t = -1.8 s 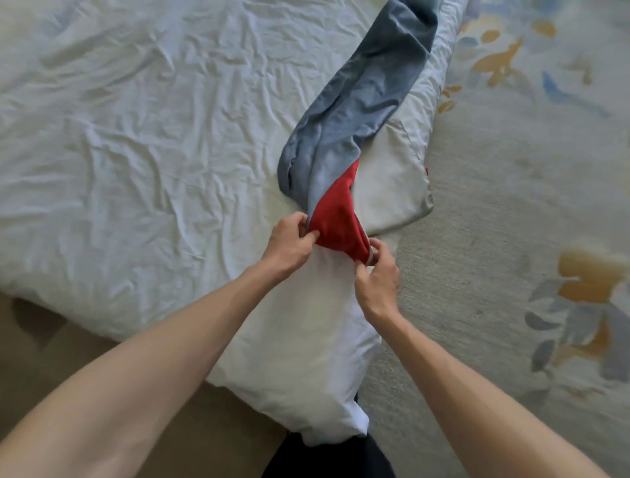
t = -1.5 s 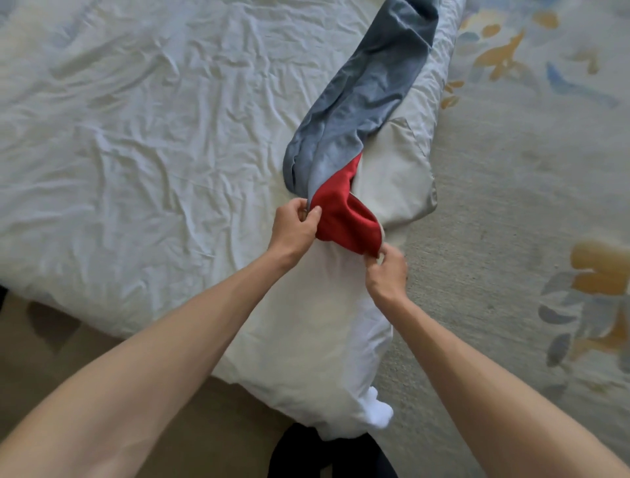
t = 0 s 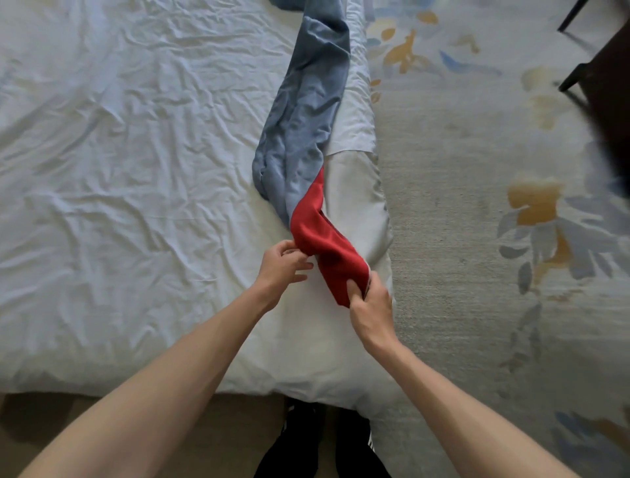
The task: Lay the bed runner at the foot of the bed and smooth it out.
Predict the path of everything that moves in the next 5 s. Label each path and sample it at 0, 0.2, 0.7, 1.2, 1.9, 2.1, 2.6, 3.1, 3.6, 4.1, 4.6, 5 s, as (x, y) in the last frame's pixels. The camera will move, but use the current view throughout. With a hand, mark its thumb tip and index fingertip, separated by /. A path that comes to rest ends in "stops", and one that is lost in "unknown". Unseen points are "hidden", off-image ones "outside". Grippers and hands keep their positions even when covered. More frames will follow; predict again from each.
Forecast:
blue-gray bed runner with red stripe: (300, 128) (303, 130) (305, 130) (302, 129) (305, 131) (303, 132) (296, 132) (288, 134) (285, 147) (291, 170) (295, 184) (307, 204)
left hand: (306, 257)/(308, 249) (324, 267)/(312, 261) (318, 258)/(318, 258) (294, 250)/(291, 259) (337, 287)/(343, 296) (331, 271)/(347, 291) (307, 277)/(300, 283) (307, 279)/(308, 285) (312, 313)/(307, 324) (343, 332)/(332, 332) (304, 286)/(304, 301) (335, 273)/(333, 279)
right hand: (351, 281)/(353, 282) (362, 266)/(358, 271) (372, 254)/(368, 263) (342, 264)/(347, 268) (354, 265)/(348, 262) (355, 266)/(350, 262) (351, 259)/(348, 264) (315, 273)/(310, 260) (348, 252)/(345, 249) (312, 285)/(317, 286) (338, 291)/(337, 293) (345, 294)/(343, 300)

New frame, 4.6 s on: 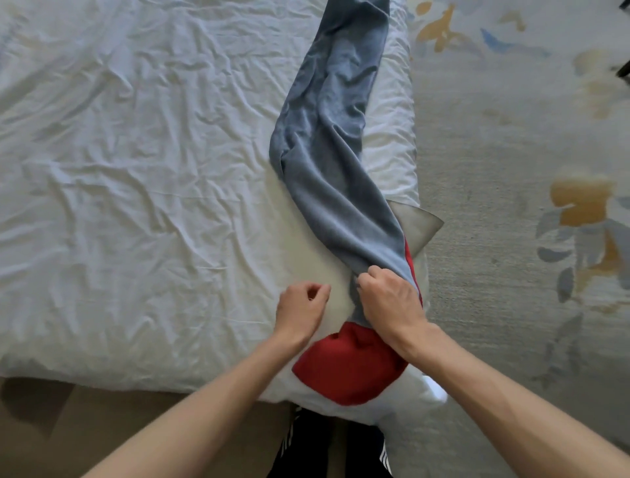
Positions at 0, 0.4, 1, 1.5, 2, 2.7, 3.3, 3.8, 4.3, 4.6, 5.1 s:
blue-gray bed runner with red stripe: (325, 158) (340, 182) (337, 190) (313, 203) (249, 263) (252, 258) (251, 255) (249, 259) (247, 268) (251, 267) (242, 270)
left hand: (329, 283)/(329, 301) (369, 269)/(365, 277) (352, 285)/(351, 290) (250, 320)/(255, 329) (140, 394)/(136, 401) (171, 363)/(136, 331) (127, 350)/(123, 366) (153, 359)/(145, 358) (135, 347)/(152, 389) (171, 376)/(167, 379) (85, 367)/(87, 363)
right hand: (370, 291)/(369, 294) (381, 297)/(378, 303) (372, 298)/(369, 302) (288, 332)/(287, 335) (183, 418)/(182, 419) (231, 398)/(236, 381) (263, 390)/(254, 391) (232, 377)/(235, 368) stops

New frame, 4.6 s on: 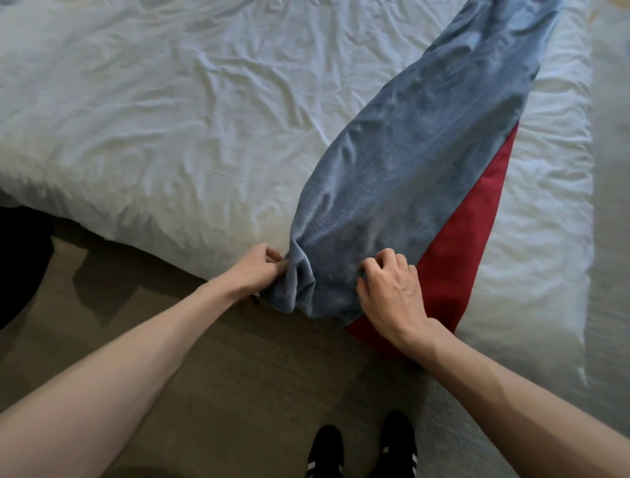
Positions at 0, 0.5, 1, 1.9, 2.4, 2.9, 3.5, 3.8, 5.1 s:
blue-gray bed runner with red stripe: (423, 158) (415, 157) (410, 165) (383, 176) (388, 178) (391, 172) (395, 170) (403, 178) (437, 192)
left hand: (292, 262)/(285, 265) (216, 223)/(216, 222) (202, 241)/(207, 241) (204, 272)/(198, 274) (228, 255)/(209, 237) (374, 273)/(372, 235) (377, 274)/(372, 235) (379, 275)/(372, 234) (384, 268)/(381, 227)
right hand: (362, 274)/(366, 270) (362, 278)/(365, 272) (363, 286)/(364, 273) (369, 298)/(365, 288) (387, 297)/(383, 289) (479, 290)/(466, 291) (439, 306)/(435, 316) (485, 314)/(481, 327) (568, 330)/(579, 320)

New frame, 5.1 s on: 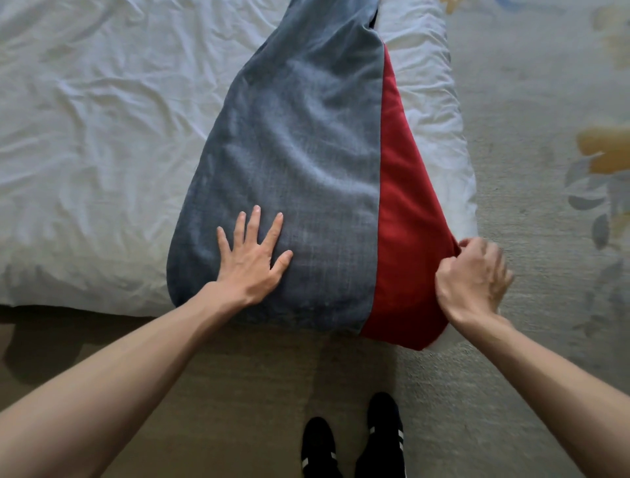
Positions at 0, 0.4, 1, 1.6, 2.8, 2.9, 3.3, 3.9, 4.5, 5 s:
blue-gray bed runner with red stripe: (315, 163) (315, 166) (325, 139) (331, 103) (359, 19) (353, 22) (326, 57) (323, 80) (341, 71) (338, 75)
left hand: (289, 250)/(277, 211) (285, 243)/(265, 205) (362, 196)/(336, 165) (368, 175)/(345, 143) (417, 132)/(388, 126) (405, 130)/(386, 127) (365, 124)/(365, 128) (364, 118)/(361, 120) (425, 93)/(424, 101) (442, 109)/(441, 114)
right hand: (458, 257)/(467, 245) (365, 269)/(382, 225) (365, 265)/(379, 221) (401, 200)/(395, 170) (469, 108)/(431, 94) (465, 107)/(427, 94) (411, 111)/(378, 110) (390, 100)/(389, 98) (418, 88)/(424, 84) (417, 69)/(412, 69)

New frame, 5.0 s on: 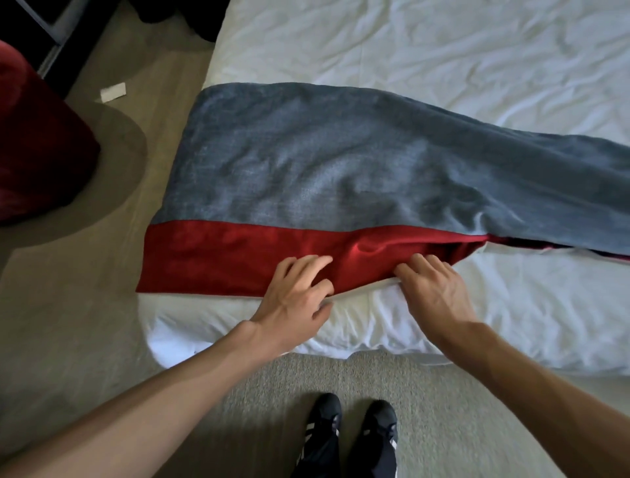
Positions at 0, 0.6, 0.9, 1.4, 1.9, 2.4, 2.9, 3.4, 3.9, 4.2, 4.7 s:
blue-gray bed runner with red stripe: (379, 182) (399, 195) (400, 194) (403, 195) (403, 195) (403, 195) (406, 191) (411, 185) (421, 207) (454, 205) (454, 205)
left hand: (327, 300)/(322, 298) (357, 291)/(352, 256) (361, 285)/(359, 240) (367, 208)/(365, 175) (363, 154)/(362, 138) (355, 105)/(357, 100) (386, 93)/(381, 93) (400, 96)/(393, 75) (418, 114)/(410, 89) (450, 147)/(444, 121) (560, 232)/(548, 206)
right hand: (416, 288)/(408, 276) (403, 296)/(410, 294) (405, 297)/(409, 269) (435, 225)/(439, 219) (452, 174)/(451, 162) (454, 102)/(456, 94) (461, 96)/(469, 100) (446, 94)/(451, 79) (449, 123)/(451, 101) (480, 168)/(478, 142) (613, 255)/(595, 227)

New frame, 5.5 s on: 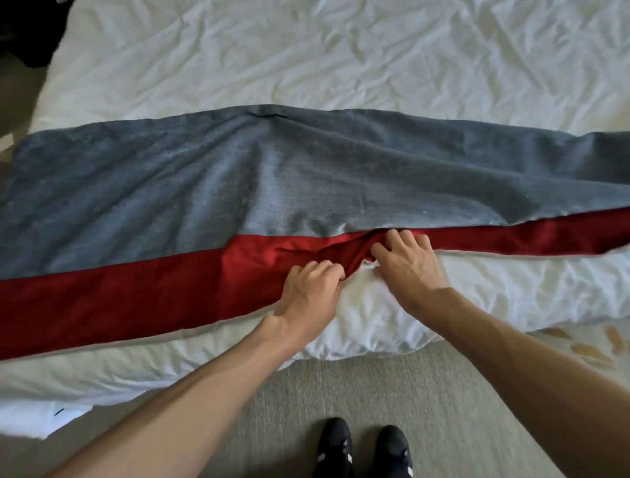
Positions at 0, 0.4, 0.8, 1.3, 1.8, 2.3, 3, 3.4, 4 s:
blue-gray bed runner with red stripe: (325, 202) (337, 207) (339, 215) (346, 218) (367, 206) (367, 206) (386, 187) (387, 178) (389, 164)
left hand: (337, 277)/(338, 281) (346, 299)/(350, 302) (346, 327)/(342, 318) (358, 304)/(348, 262) (371, 229)/(361, 209) (348, 175)/(353, 164) (364, 107)/(360, 106) (377, 129)/(364, 120) (368, 80)/(360, 90)
right hand: (380, 268)/(378, 256) (414, 286)/(401, 284) (431, 346)/(421, 341) (424, 295)/(435, 255) (448, 237)/(449, 235) (432, 165)/(429, 157) (420, 120)/(421, 124) (428, 118)/(432, 116) (419, 80)/(427, 81)

